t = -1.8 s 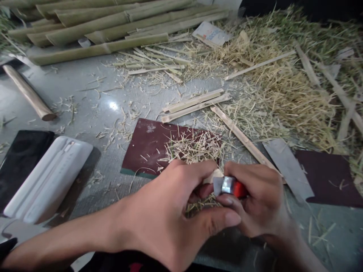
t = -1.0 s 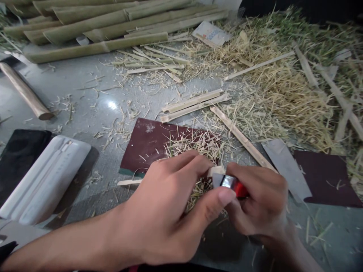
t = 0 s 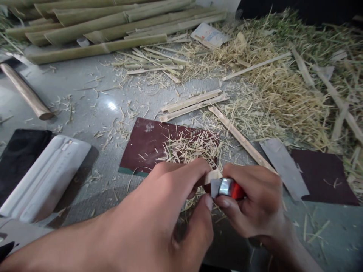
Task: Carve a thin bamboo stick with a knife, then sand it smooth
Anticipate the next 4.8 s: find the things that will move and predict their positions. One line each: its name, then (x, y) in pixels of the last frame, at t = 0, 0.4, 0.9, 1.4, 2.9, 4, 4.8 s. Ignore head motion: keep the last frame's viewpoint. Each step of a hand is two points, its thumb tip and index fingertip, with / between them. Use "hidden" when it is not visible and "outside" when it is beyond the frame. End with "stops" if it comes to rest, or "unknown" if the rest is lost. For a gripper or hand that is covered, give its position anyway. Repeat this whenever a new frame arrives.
red utility knife: (233, 189) (233, 184) (229, 181) (238, 176) (229, 184) (227, 184) (223, 180)
thin carved bamboo stick: (211, 176) (214, 168) (208, 163) (200, 156) (206, 171) (205, 166) (206, 163)
left hand: (208, 196)/(220, 206) (215, 192)/(213, 189) (203, 177)/(206, 185) (200, 163)/(210, 164) (216, 194)/(206, 193) (222, 197)/(202, 190) (200, 182)/(199, 186)
right hand: (212, 198)/(224, 193) (213, 189)/(228, 192) (211, 178)/(226, 187) (217, 177)/(235, 188) (209, 187)/(223, 188) (212, 190)/(222, 189) (204, 182)/(219, 185)

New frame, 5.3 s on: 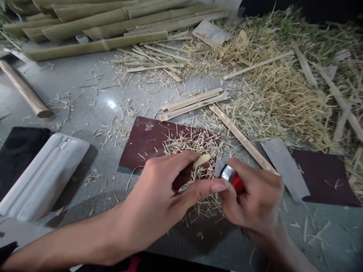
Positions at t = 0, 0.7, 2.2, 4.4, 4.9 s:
red utility knife: (234, 179) (227, 183) (222, 166) (238, 148) (238, 148)
thin carved bamboo stick: (200, 161) (207, 169) (171, 130) (177, 194) (175, 187)
maroon sandpaper sheet with green printed back: (324, 178) (324, 178) (324, 178) (347, 173) outside
left hand: (219, 183)/(200, 180) (221, 195)/(213, 176) (173, 141)/(175, 149) (182, 153)/(181, 153) (182, 152)/(179, 152)
right hand: (215, 179)/(226, 186) (212, 193)/(219, 183) (202, 166)/(218, 171) (349, 175)/outside outside

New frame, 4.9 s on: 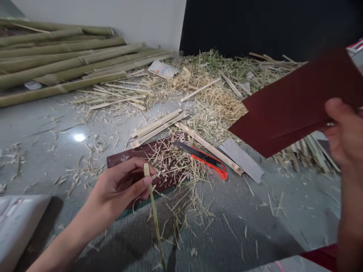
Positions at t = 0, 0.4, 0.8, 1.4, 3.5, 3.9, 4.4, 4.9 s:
thin carved bamboo stick: (155, 213) (164, 199) (172, 230) (172, 234) hidden (180, 189) (157, 168) (109, 167)
maroon sandpaper sheet with green printed back: (306, 98) (262, 120) (167, 168) (173, 179) (223, 190) (221, 169) (199, 193) (130, 202)
small square maroon sandpaper: (248, 132) (237, 130) (216, 125) stops
left hand: (155, 177)/(153, 178) (146, 166)/(148, 153) (156, 166)/(149, 141) (160, 175)/(163, 161) (188, 201)/(195, 206) (184, 192)/(187, 193) (150, 202)/(158, 193) (111, 199)/(118, 174)

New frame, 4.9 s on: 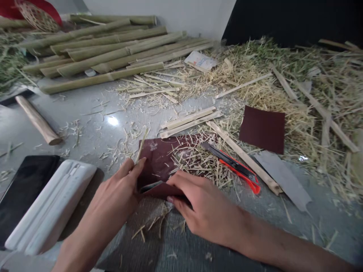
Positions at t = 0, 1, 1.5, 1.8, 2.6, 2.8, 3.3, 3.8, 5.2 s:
thin carved bamboo stick: (140, 151) (195, 170) (178, 147) (175, 140) (155, 153) (155, 152) (200, 168) (211, 174) (204, 179)
maroon sandpaper sheet with green printed back: (162, 190) (262, 146) (193, 230) (193, 196) (203, 153) (271, 138) (258, 158) (265, 170) (232, 215)
long dusty maroon sandpaper: (173, 159) (173, 159) (173, 159) (173, 159) (182, 155) (188, 153) (181, 147) stops
left hand: (140, 180)/(146, 159) (175, 196)/(206, 174) (166, 172)/(177, 160) (160, 165)/(173, 158) (157, 178)/(159, 162) (156, 176)/(157, 161) (176, 189)/(195, 175) (181, 194)/(201, 178) (201, 209)/(205, 210)
right hand: (174, 195)/(167, 193) (252, 149)/(253, 145) (213, 232)/(204, 230) (208, 202)/(207, 205) (204, 155)/(209, 160) (254, 142)/(269, 149) (249, 161)/(251, 160) (256, 171)/(248, 159) (238, 210)/(217, 203)

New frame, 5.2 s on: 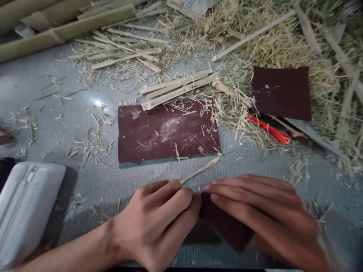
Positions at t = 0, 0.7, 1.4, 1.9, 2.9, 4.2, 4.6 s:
thin carved bamboo stick: (194, 173) (196, 173) (199, 166) (195, 169) (198, 168) (203, 162) (204, 160)
maroon sandpaper sheet with green printed back: (228, 219) (238, 209) (237, 167) (235, 160) (240, 161) (238, 161) (241, 156)
left hand: (190, 214)/(195, 212) (195, 207)/(198, 197) (188, 185)/(189, 181) (189, 184)/(187, 184) (186, 182)/(187, 186) (190, 183)/(196, 175) (183, 180)/(198, 175)
right hand: (236, 212)/(210, 202) (235, 203)/(212, 195) (227, 186)/(207, 173) (221, 180)/(205, 170) (218, 183)/(206, 174) (218, 181)/(206, 171) (218, 168)/(210, 159)

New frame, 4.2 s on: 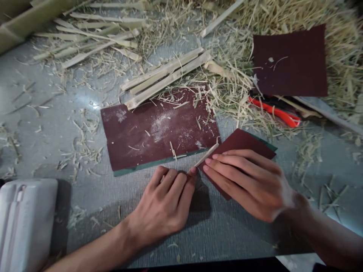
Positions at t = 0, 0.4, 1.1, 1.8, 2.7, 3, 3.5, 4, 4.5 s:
thin carved bamboo stick: (201, 159) (202, 158) (208, 155) (208, 156) (208, 153) stops
maroon sandpaper sheet with green printed back: (239, 157) (242, 150) (252, 143) (257, 136) (258, 135) (254, 143) (243, 150) (243, 148) (253, 133)
left hand: (189, 185)/(196, 174) (181, 183)/(197, 175) (189, 192)/(207, 172) (195, 192)/(209, 170) (194, 192)/(209, 171) unknown
right hand: (219, 181)/(205, 171) (219, 166)/(208, 157) (225, 160)/(216, 156) (227, 159)/(218, 154) (229, 159)/(218, 153) (228, 160)/(218, 154) (224, 161)/(216, 155) (226, 160)/(216, 155) (225, 158)/(214, 154)

